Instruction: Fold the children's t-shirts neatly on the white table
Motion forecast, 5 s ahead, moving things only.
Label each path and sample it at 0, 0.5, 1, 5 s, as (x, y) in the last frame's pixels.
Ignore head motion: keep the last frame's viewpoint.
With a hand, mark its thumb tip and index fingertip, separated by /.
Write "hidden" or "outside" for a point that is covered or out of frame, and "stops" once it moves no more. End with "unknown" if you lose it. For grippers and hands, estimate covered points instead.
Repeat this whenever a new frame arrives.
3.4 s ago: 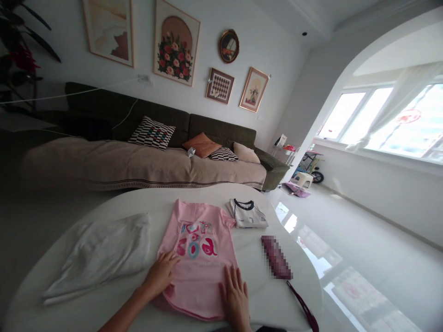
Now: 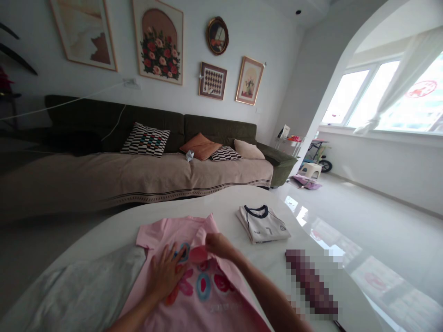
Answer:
pink printed t-shirt: (188, 277) (195, 275) (201, 272) (213, 287)
left hand: (184, 265)/(184, 248) (185, 265)/(183, 248) (185, 255)/(181, 240) (189, 246)/(186, 231)
right hand: (213, 246)/(211, 245) (217, 291)/(219, 268) (221, 276)/(223, 256) unknown

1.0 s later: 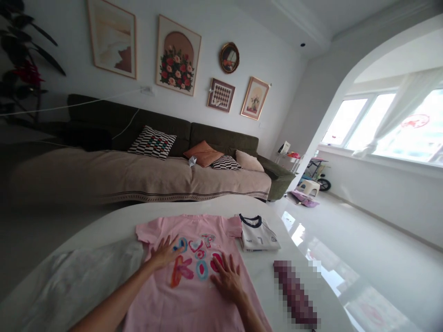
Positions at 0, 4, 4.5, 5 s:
pink printed t-shirt: (193, 269) (203, 287) (201, 284) (199, 282)
left hand: (181, 253)/(178, 238) (184, 246)/(182, 231) (194, 263)/(195, 247) (195, 267)/(196, 249)

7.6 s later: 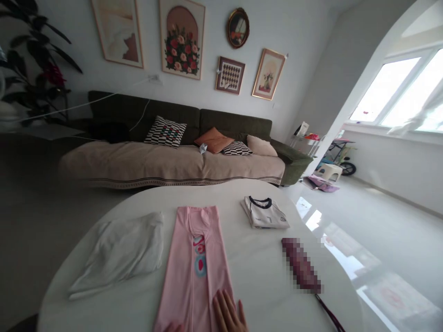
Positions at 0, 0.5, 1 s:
pink printed t-shirt: hidden (197, 276) (200, 266)

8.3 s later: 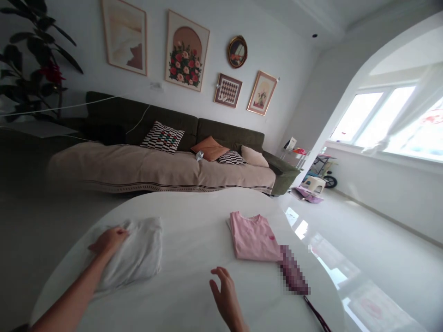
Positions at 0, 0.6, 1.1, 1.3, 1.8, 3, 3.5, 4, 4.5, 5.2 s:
light grey t-shirt with blue lettering: hidden (232, 249) (244, 245) (234, 239) (200, 237) (194, 267) (193, 267) (191, 262) (194, 254) (190, 252)
plain white garment: hidden (124, 259) (124, 259) (124, 259) (124, 259) (124, 259) (101, 244) (104, 242) stops
right hand: (214, 280)/(212, 271) (250, 243)/(246, 240) (297, 235)/(303, 234) (328, 233)/(323, 221) (264, 174)/(264, 172) (203, 283)/(208, 264) (202, 284)/(207, 266) (200, 292)/(202, 270) (227, 224)/(228, 222) (208, 226)/(215, 218)

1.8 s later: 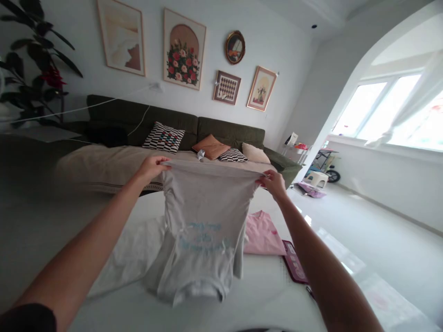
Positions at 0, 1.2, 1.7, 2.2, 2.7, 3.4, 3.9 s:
light grey t-shirt with blue lettering: (204, 231) (200, 260) (199, 260) (197, 255) (200, 248) (196, 246) (198, 261)
plain white garment: (132, 254) (132, 254) (113, 240) stops
left hand: (177, 165)/(174, 161) (188, 267)/(190, 249) (143, 242)/(141, 232) (186, 248)/(185, 235) (189, 243)/(188, 230) (191, 237)/(185, 224) (190, 235)/(185, 224)
right hand: (264, 170)/(264, 167) (209, 275)/(213, 258) (208, 276)/(213, 259) (206, 283)/(208, 263) (230, 219)/(232, 218) (212, 222)/(218, 214) (194, 298)/(200, 273)

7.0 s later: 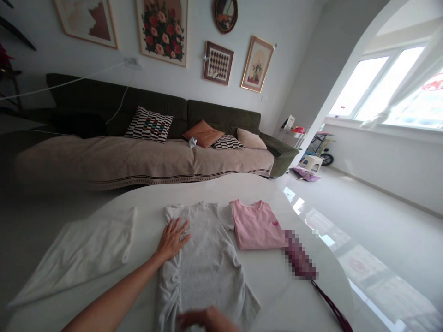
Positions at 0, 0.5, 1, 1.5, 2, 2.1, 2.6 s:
light grey t-shirt with blue lettering: (203, 266) (202, 256) (192, 261) (194, 268) (191, 289) (192, 289) (193, 294)
left hand: (189, 236)/(188, 223) (188, 236)/(188, 222) (189, 237)/(189, 223) (189, 237)/(189, 224) (189, 253)/(184, 235) (189, 321)/(189, 281) outside
right hand: (193, 312)/(187, 299) (233, 215)/(232, 213) (203, 212)/(202, 207) (225, 283)/(225, 273) outside (220, 323)/(216, 292) outside/(207, 328)

